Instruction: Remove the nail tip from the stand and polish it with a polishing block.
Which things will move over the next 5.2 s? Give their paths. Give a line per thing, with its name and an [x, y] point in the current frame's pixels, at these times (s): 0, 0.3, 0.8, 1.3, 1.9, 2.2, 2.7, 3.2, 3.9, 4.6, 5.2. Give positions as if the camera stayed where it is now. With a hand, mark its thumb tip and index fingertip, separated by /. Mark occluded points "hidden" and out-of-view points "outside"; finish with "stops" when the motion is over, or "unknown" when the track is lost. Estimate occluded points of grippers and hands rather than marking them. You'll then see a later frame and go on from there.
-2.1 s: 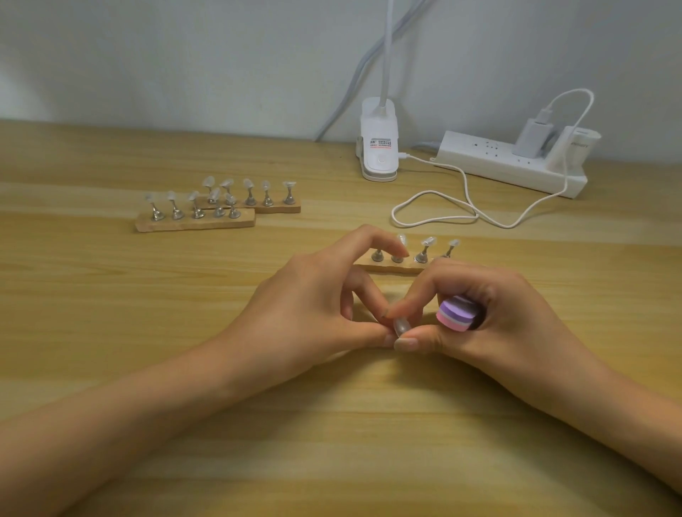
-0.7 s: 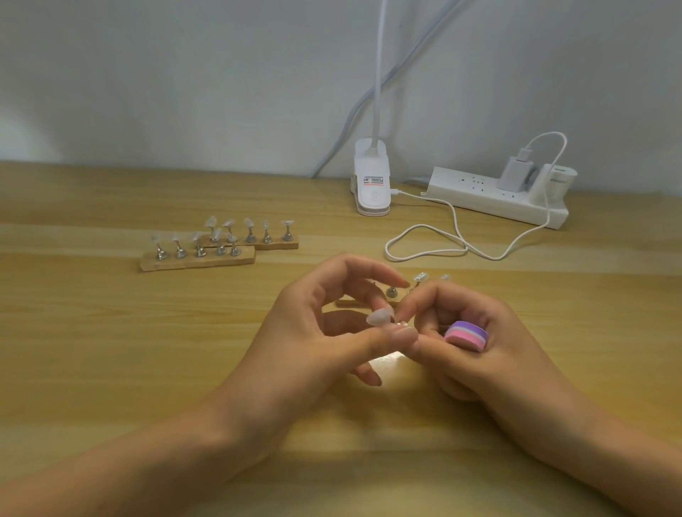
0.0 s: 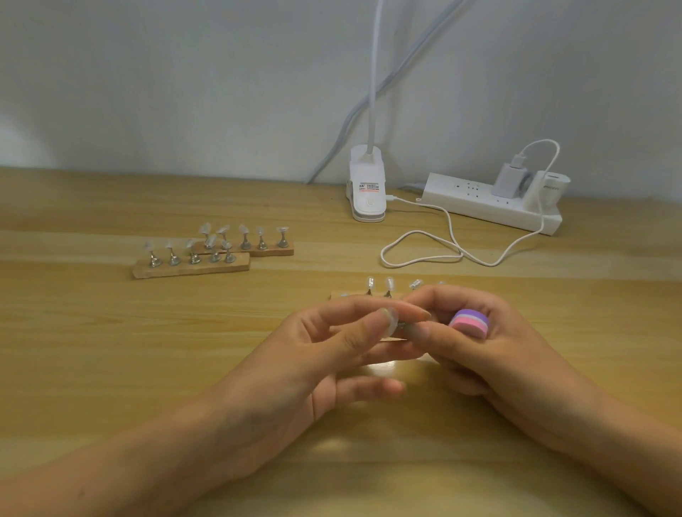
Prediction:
pink and purple polishing block: [469, 324] [454, 304] [414, 285] [411, 333] [443, 301] [413, 271] [386, 289] [405, 305] [433, 328] [436, 368] [436, 368]
clear nail tip on metal holder: [391, 322] [384, 308] [370, 292] [391, 319] [390, 316] [376, 295] [364, 287] [362, 287] [358, 287] [361, 289] [378, 254]
left hand: [399, 309]/[424, 313] [387, 299]/[405, 275] [366, 287]/[385, 275] [391, 319]/[408, 309] [391, 310]/[411, 300] [374, 293]/[394, 282] [363, 274]/[384, 270] unknown
right hand: [400, 333]/[385, 324] [438, 264]/[382, 270] [432, 310]/[408, 283] [408, 368]/[428, 309] [477, 304]/[453, 271] [432, 296]/[440, 280] [389, 296]/[408, 293] unknown

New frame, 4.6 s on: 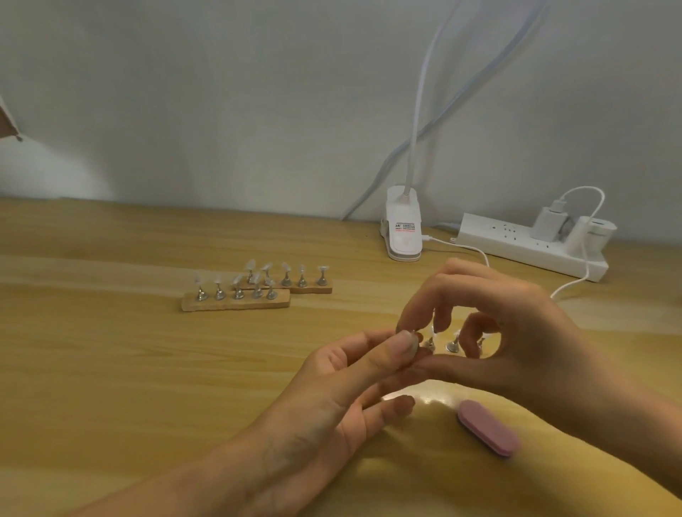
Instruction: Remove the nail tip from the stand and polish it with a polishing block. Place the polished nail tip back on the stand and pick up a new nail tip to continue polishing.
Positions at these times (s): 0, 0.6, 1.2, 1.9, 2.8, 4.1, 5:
clear nail tip on metal holder: [415, 342] [428, 305] [384, 329] [386, 334] [386, 334] [387, 330] [386, 341]
clear nail tip on metal holder: [413, 338] [413, 338] [413, 338] [414, 337] [449, 341] [434, 423] [434, 423]
left hand: [429, 351]/[432, 339] [357, 295]/[402, 303] [393, 354]/[398, 278] [394, 341]/[399, 291] [389, 348]/[394, 284] [395, 341]/[385, 276] [394, 345]/[387, 281]
right hand: [407, 373]/[401, 342] [424, 316]/[417, 311] [374, 329]/[384, 327] [405, 341]/[415, 334] [443, 343]/[442, 333] [380, 340]/[375, 325] [406, 347]/[394, 332]

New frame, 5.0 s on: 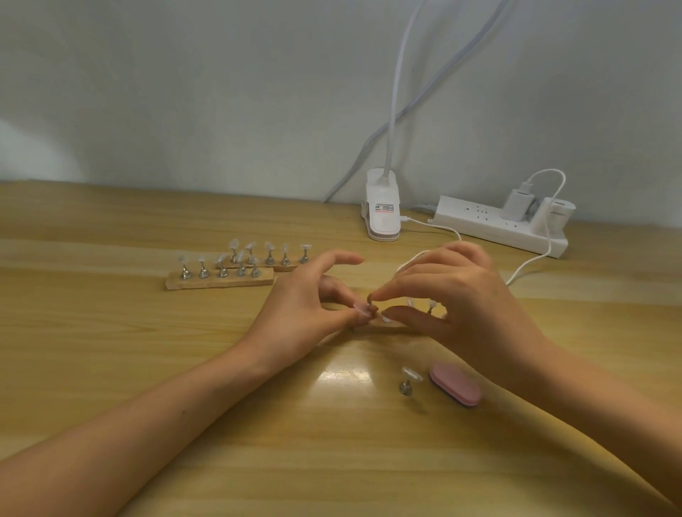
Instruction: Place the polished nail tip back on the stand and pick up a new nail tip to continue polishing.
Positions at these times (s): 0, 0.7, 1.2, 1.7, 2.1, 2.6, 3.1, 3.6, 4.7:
pink and purple polishing block: [455, 384] [455, 384] [455, 384] [455, 384] [455, 384] [455, 384] [453, 382] [463, 349] [429, 350]
left hand: [373, 316]/[367, 257] [354, 296]/[349, 243] [367, 289]/[360, 245] [370, 299]/[350, 235] [379, 313]/[372, 250] [375, 313]/[371, 254] [369, 315]/[352, 252] [416, 383]/[420, 325] [416, 356]/[414, 281]
right hand: [383, 314]/[373, 303] [358, 307]/[356, 287] [361, 292]/[357, 273] [366, 299]/[371, 282] [363, 312]/[366, 303] [367, 321]/[365, 290] [453, 401]/[437, 376] [468, 364]/[457, 325] [431, 347]/[443, 346]

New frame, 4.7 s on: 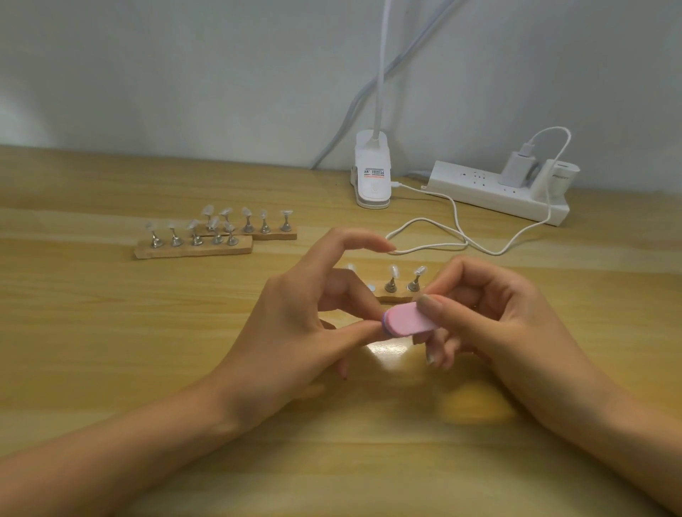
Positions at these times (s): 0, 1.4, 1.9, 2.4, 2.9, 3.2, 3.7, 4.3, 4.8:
pink and purple polishing block: [411, 319] [409, 337] [435, 298] [443, 289] [444, 294] [423, 320] [433, 298] [410, 331] [447, 278]
clear nail tip on metal holder: hidden hidden [410, 337] [404, 327] [403, 329] [404, 324] [406, 317] [407, 322] [408, 326]
left hand: [397, 324]/[396, 244] [413, 327]/[379, 277] [414, 333]/[390, 275] [400, 320]/[394, 260] [400, 324]/[405, 250] [417, 332]/[398, 223] [408, 314]/[388, 239] [413, 319]/[385, 232] [406, 321]/[386, 248]
right hand: [410, 314]/[425, 313] [416, 304]/[444, 312] [447, 278]/[466, 291] [463, 274]/[470, 286] [444, 286]/[470, 296] [437, 296]/[442, 310] [433, 286]/[448, 302] [419, 305]/[439, 310] [451, 265]/[475, 282]

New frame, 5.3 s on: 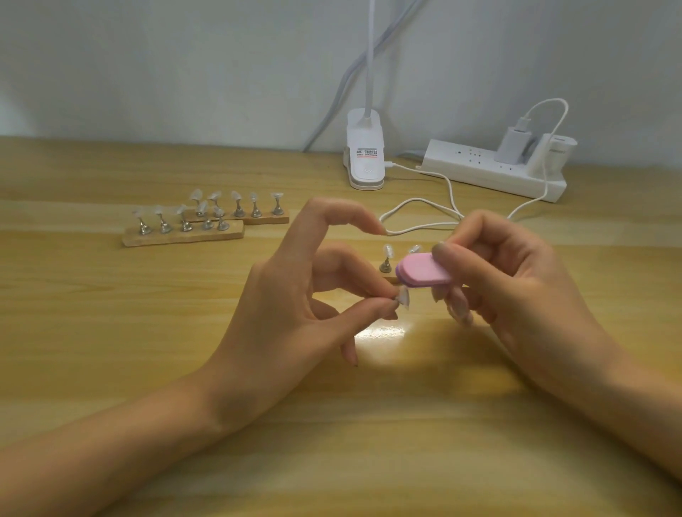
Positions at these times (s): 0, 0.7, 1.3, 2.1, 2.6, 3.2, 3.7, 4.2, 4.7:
pink and purple polishing block: [426, 270] [433, 276] [419, 292] [401, 332] [451, 294] [412, 311] [422, 281] [421, 288] [408, 303]
left hand: [398, 299]/[380, 225] [398, 304]/[386, 182] [402, 313]/[394, 192] [406, 314]/[398, 187] [402, 310]/[397, 196] stops
right hand: [429, 258]/[450, 276] [438, 263]/[458, 276] [413, 275]/[435, 288] [410, 290]/[425, 298] [473, 260]/[471, 274] [421, 292]/[438, 296] [420, 284]/[437, 288] [437, 271]/[448, 275] [429, 281]/[436, 290]

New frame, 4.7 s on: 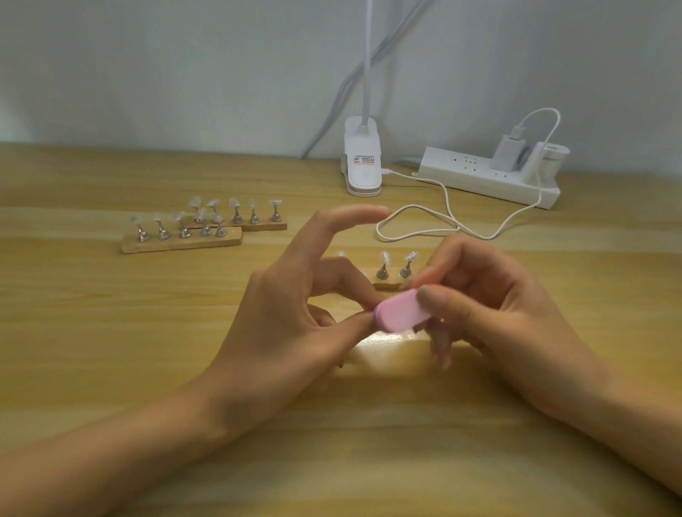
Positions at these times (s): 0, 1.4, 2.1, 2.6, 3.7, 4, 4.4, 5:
pink and purple polishing block: [404, 310] [401, 308] [400, 314] [414, 292] [413, 287] [401, 315] [411, 293] [411, 288]
left hand: [401, 315]/[390, 202] [397, 319]/[396, 210] [393, 322]/[401, 218] [394, 321]/[397, 217] [395, 324]/[401, 231] [390, 320]/[402, 225] [399, 324]/[405, 239] [398, 319]/[406, 232]
right hand: [424, 289]/[432, 298] [403, 290]/[416, 292] [399, 293]/[412, 294] [417, 289]/[419, 289] [418, 276]/[425, 285] [408, 283]/[417, 292] [423, 276]/[433, 284] [425, 276]/[429, 284]

